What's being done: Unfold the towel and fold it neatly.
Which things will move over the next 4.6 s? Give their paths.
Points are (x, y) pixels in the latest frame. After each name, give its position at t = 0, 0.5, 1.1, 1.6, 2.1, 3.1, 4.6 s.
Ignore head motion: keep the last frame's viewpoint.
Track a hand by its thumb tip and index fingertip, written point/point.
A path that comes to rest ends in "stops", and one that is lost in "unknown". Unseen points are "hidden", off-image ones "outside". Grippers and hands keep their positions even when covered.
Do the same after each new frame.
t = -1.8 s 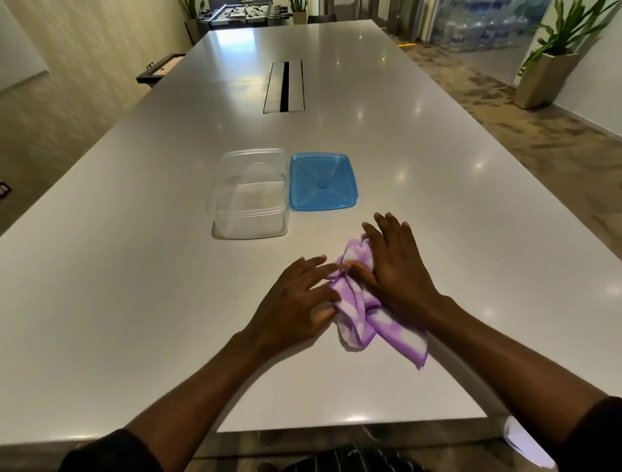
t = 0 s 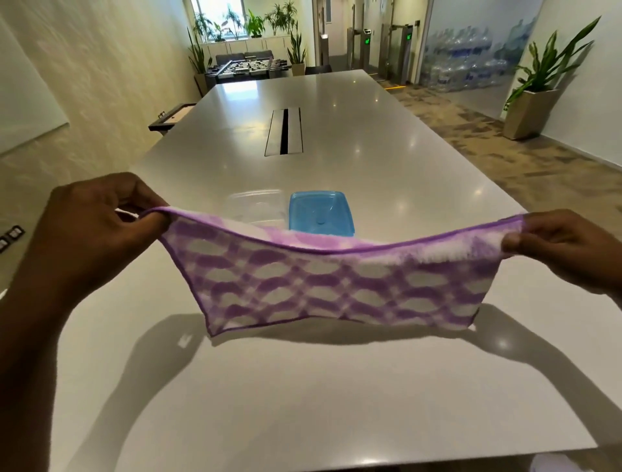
purple and white patterned towel: (342, 282) (332, 274) (335, 283) (333, 297) (332, 305) (329, 313) (334, 318)
left hand: (162, 211)/(165, 202) (171, 220)/(167, 214) (178, 208)/(183, 201) (217, 281)/(223, 275) (216, 341)/(227, 331) (220, 370)/(210, 378) (236, 321)/(232, 298)
right hand: (505, 237)/(483, 242) (504, 201)/(493, 215) (494, 192)/(487, 210) (451, 253)/(438, 250) (455, 303)/(435, 294) (470, 319)/(440, 321) (434, 298)/(462, 312)

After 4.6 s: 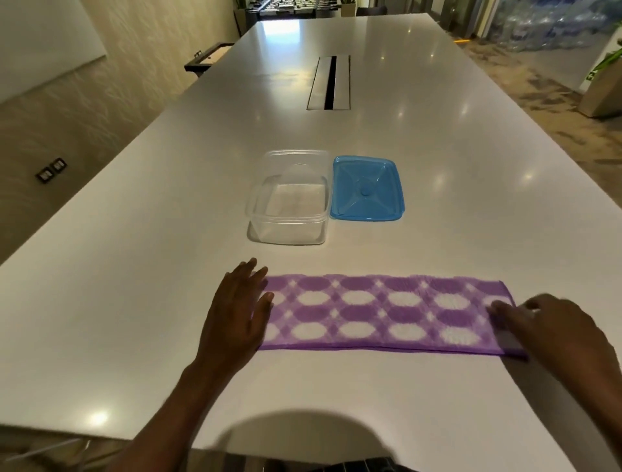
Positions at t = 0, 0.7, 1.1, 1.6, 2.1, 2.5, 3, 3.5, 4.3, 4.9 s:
purple and white patterned towel: (381, 313) (366, 310) (286, 313) (301, 291) (301, 308) (299, 310) (306, 312) (309, 312) (283, 286) (273, 297)
left hand: (268, 295)/(265, 269) (274, 299)/(270, 265) (243, 301)/(247, 253) (230, 273)/(232, 252) (300, 301)/(303, 269) (291, 305)/(286, 267) (284, 297)/(270, 264) (297, 304)/(298, 275) (296, 312)/(298, 289) (282, 349)/(276, 341)
right hand: (494, 302)/(523, 322) (457, 278)/(471, 257) (278, 277)/(286, 247) (230, 317)/(248, 274) (289, 307)/(296, 275) (303, 317)/(312, 275) (326, 309)/(344, 272) (347, 308)/(375, 326) (273, 301)/(275, 245) (263, 324)/(264, 283)

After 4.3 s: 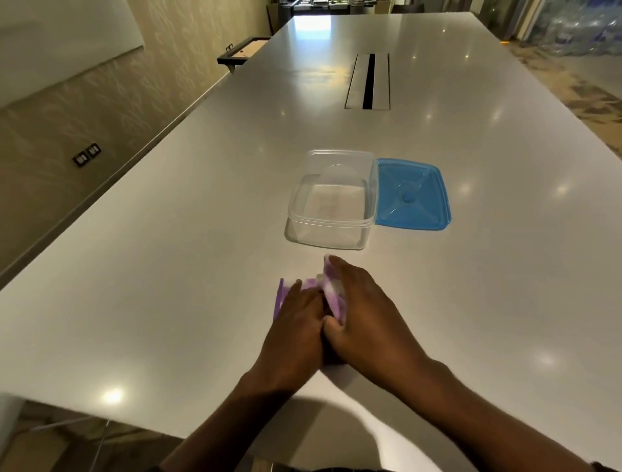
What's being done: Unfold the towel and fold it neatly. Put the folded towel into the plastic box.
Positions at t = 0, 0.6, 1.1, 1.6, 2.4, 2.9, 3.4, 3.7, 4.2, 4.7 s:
purple and white patterned towel: (328, 292) (315, 302) (305, 299) (308, 301) (321, 318) (324, 321) (335, 282) (350, 214) (342, 155) (334, 192)
left hand: (339, 321)/(341, 296) (324, 358)/(317, 349) (303, 326)/(279, 269) (287, 295)/(304, 269) (318, 285)/(324, 261) (327, 314)/(295, 309) (327, 283)/(306, 256) (338, 216)/(306, 179) (328, 167)/(324, 147) (323, 190)/(330, 179)
right hand: (320, 308)/(324, 250) (307, 330)/(308, 287) (302, 330)/(295, 309) (290, 363)/(279, 333) (300, 420)/(295, 352) (336, 322)/(344, 325) (355, 291)/(370, 257) (367, 232)/(385, 217) (355, 172)/(367, 151) (330, 187)/(333, 174)

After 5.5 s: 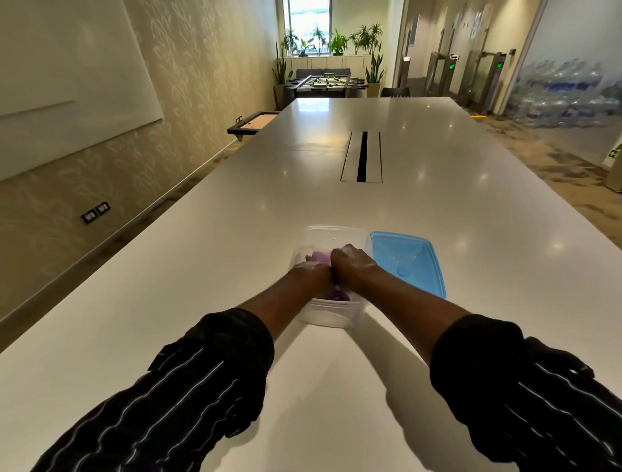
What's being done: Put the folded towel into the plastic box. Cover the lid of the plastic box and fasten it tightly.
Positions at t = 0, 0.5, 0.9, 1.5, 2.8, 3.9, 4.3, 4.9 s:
blue plastic lid: (407, 265) (407, 265) (407, 265) (412, 281) (458, 262) (329, 254) (330, 262) (328, 259)
left hand: (344, 290)/(327, 281) (324, 253)/(337, 236) (411, 302)/(426, 281) (425, 329)/(405, 316) (435, 294)/(430, 288) (281, 273)/(282, 297) (283, 276)/(290, 286) (285, 273)/(299, 274)
right hand: (334, 270)/(339, 266) (383, 238)/(386, 236) (426, 296)/(428, 284) (435, 323)/(436, 322) (436, 304)/(416, 306) (365, 266)/(360, 275) (367, 274)/(362, 286) (361, 263)/(365, 269)

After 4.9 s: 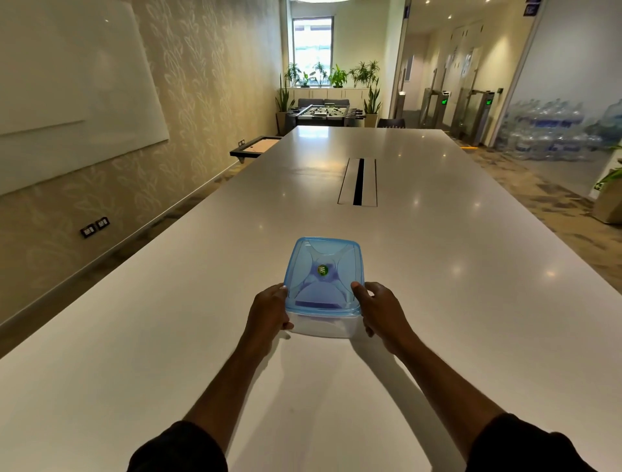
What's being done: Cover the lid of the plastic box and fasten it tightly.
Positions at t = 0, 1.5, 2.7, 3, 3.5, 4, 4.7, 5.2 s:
left hand: (282, 288)/(295, 289) (306, 243)/(298, 240) (296, 245)/(298, 241) (299, 241)/(300, 243) (299, 240)/(299, 246) (300, 240)/(298, 253) (300, 239)/(300, 251) (286, 235)/(287, 230)
right hand: (355, 280)/(358, 286) (348, 249)/(354, 266) (351, 250)/(350, 247) (353, 252)/(348, 252) (353, 255)/(357, 242) (353, 240)/(347, 253) (353, 241)/(348, 259) (359, 237)/(369, 243)

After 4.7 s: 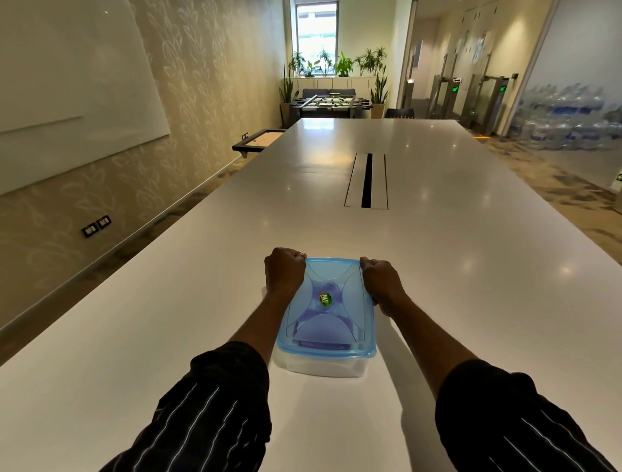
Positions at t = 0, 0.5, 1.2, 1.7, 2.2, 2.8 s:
clear plastic box: (325, 339) (323, 338) (323, 342) (324, 342) (324, 342) (332, 355)
left hand: (303, 255)/(302, 269) (286, 252)/(287, 244) (288, 294)/(306, 287) (290, 295)/(297, 294) (292, 293)/(299, 295) (373, 296)/(347, 263)
right hand: (363, 257)/(357, 277) (371, 254)/(382, 259) (369, 295)/(369, 279) (371, 296)/(364, 284) (374, 297)/(359, 290) (425, 292)/(426, 307)

